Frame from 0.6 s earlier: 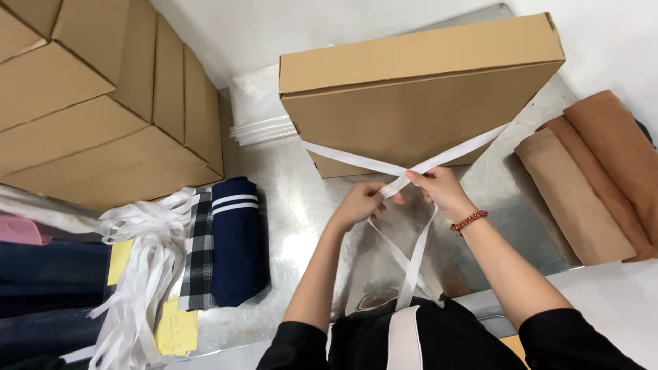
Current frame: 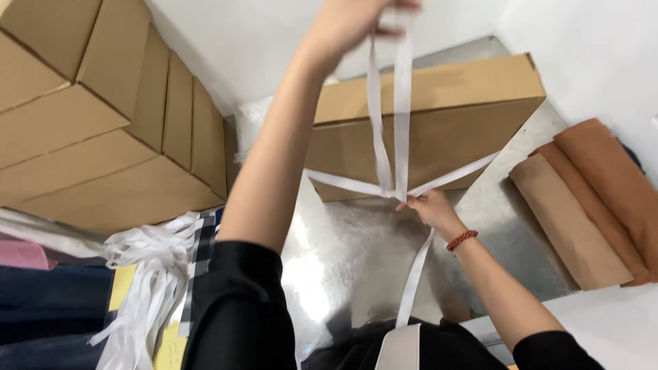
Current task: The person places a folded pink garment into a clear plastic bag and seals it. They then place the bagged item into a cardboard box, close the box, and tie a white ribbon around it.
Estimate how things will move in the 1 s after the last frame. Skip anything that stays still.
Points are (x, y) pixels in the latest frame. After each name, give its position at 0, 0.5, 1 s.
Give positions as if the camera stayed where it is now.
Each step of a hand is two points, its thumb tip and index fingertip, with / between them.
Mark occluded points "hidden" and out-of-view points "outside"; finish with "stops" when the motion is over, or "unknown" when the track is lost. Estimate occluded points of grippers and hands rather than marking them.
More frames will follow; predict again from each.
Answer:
left hand: outside outside/(386, 14) (402, 106)/(380, 142)

